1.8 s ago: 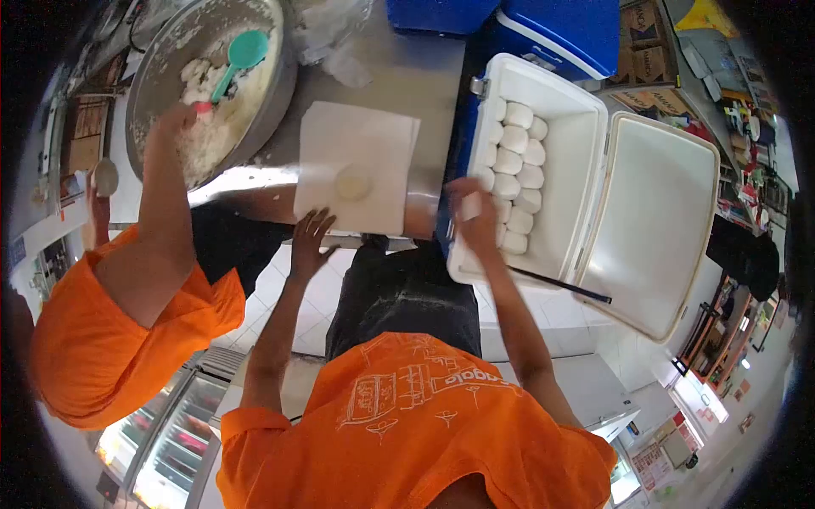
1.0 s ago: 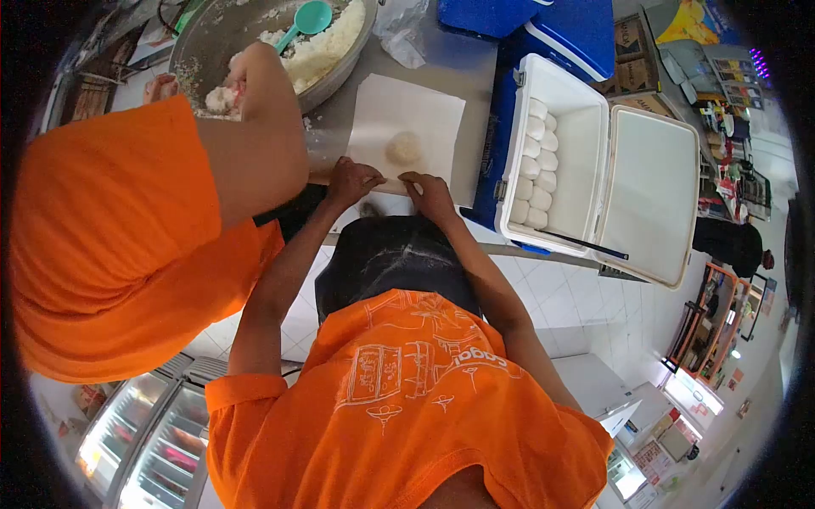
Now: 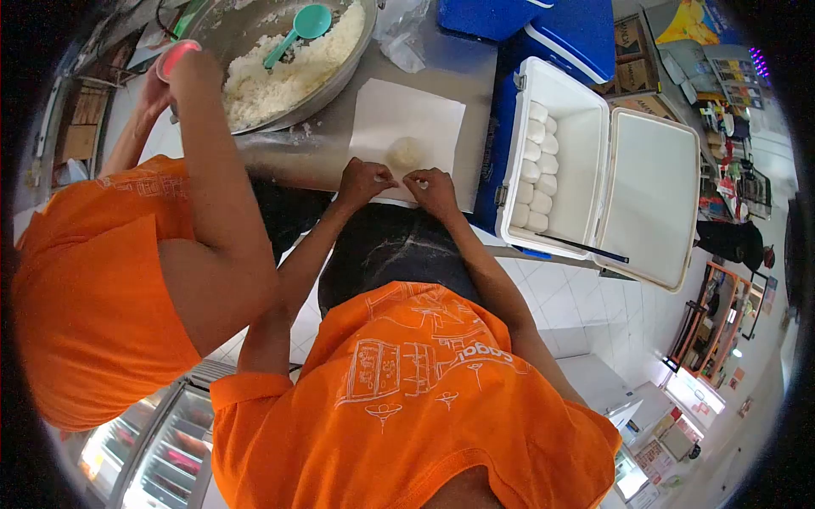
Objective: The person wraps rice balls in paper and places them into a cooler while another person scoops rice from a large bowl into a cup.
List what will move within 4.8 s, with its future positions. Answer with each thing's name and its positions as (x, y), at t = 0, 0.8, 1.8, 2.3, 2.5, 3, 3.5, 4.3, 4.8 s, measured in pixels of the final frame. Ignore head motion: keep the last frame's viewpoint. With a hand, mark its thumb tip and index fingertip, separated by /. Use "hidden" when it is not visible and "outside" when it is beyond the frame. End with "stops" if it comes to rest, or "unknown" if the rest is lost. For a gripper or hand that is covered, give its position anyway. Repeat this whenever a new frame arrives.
rice ball with white paper wrapper: (406, 154) (404, 147) (404, 140) (402, 160) (404, 149) (403, 155) (407, 151) (531, 165) (563, 124)
left hand: (398, 181)/(386, 177) (366, 125)/(364, 121) (401, 153)/(415, 131) (380, 158)/(383, 142) (383, 132)/(378, 120) (378, 153)/(385, 148) (388, 148)/(393, 136) (554, 151)/(540, 152) (571, 137)/(556, 130)
right hand: (407, 178)/(407, 173) (428, 148)/(431, 151) (424, 112)/(421, 106) (418, 159)/(419, 154) (428, 150)/(434, 144) (426, 165)/(422, 152) (420, 151)/(417, 139) (547, 168)/(555, 151) (565, 125)/(568, 128)

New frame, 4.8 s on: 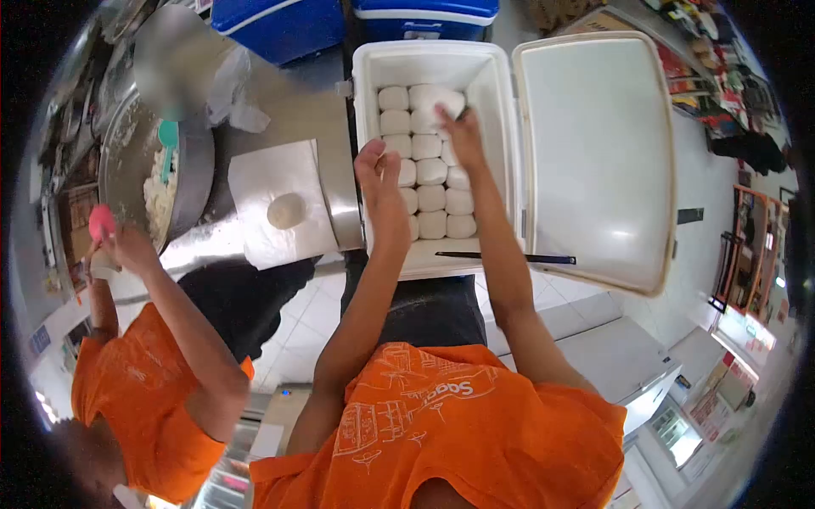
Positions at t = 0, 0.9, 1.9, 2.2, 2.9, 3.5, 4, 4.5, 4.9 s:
left hand: (380, 153)/(373, 145) (289, 259)/(290, 245) (269, 258)/(265, 250) (250, 217)/(251, 213) (298, 239)/(284, 216) (253, 229)/(251, 218) (201, 189)/(187, 181) (276, 218)/(274, 208) (275, 216)/(267, 203)
right hand: (435, 108)/(453, 106) (362, 164)/(350, 158) (294, 256)/(296, 248) (292, 212)/(308, 214) (302, 164)/(309, 146) (291, 229)/(287, 225) (294, 206)/(299, 201) (309, 200)/(308, 197) (300, 204)/(291, 196)

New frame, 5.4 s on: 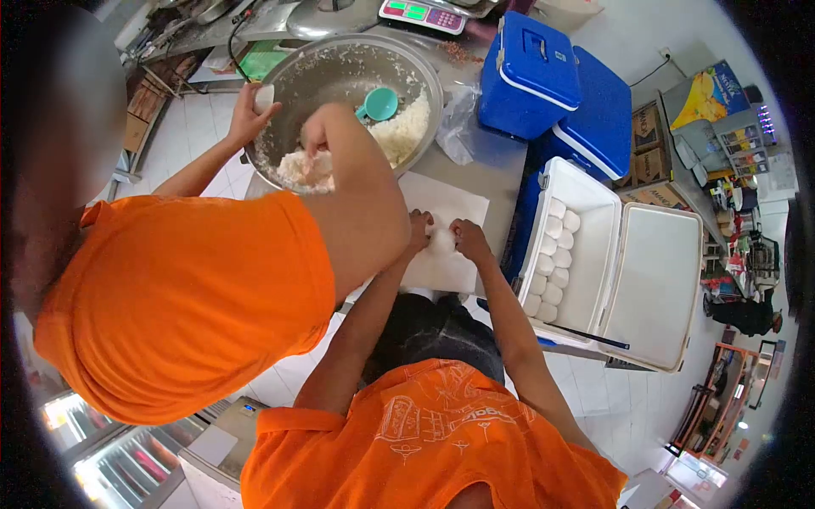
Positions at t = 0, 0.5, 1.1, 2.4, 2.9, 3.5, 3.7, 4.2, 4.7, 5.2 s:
rice ball with white paper wrapper: (442, 241) (443, 239) (441, 239) (459, 276) (483, 281) (518, 275) (541, 279) (545, 275) (513, 298) (530, 306)
left hand: (428, 235)/(427, 220) (428, 235)/(429, 219) (427, 235)/(429, 221) (444, 267)/(450, 261) (484, 266)/(480, 263) (535, 262)/(519, 258) (548, 262)/(530, 259) (547, 274)/(531, 267) (470, 295)/(465, 285) (409, 272)/(412, 264)
right hand: (455, 237)/(454, 226) (455, 234)/(454, 228) (455, 239)/(453, 225) (471, 275)/(466, 267) (492, 276)/(490, 270) (525, 277)/(527, 261) (543, 289)/(548, 266) (546, 280)/(548, 265) (515, 302)/(517, 284) (453, 288)/(447, 278)

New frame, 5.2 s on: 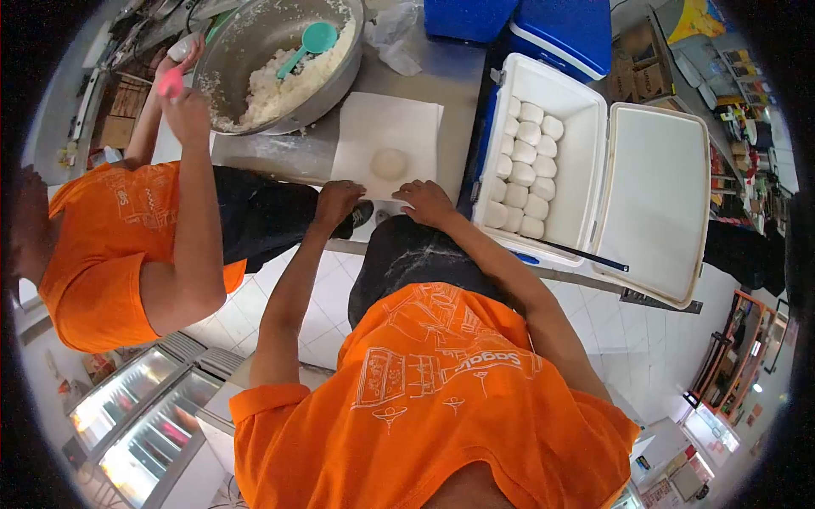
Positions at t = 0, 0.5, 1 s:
left hand: (359, 191)/(362, 183) (375, 193)/(373, 188) (378, 194)/(374, 187)

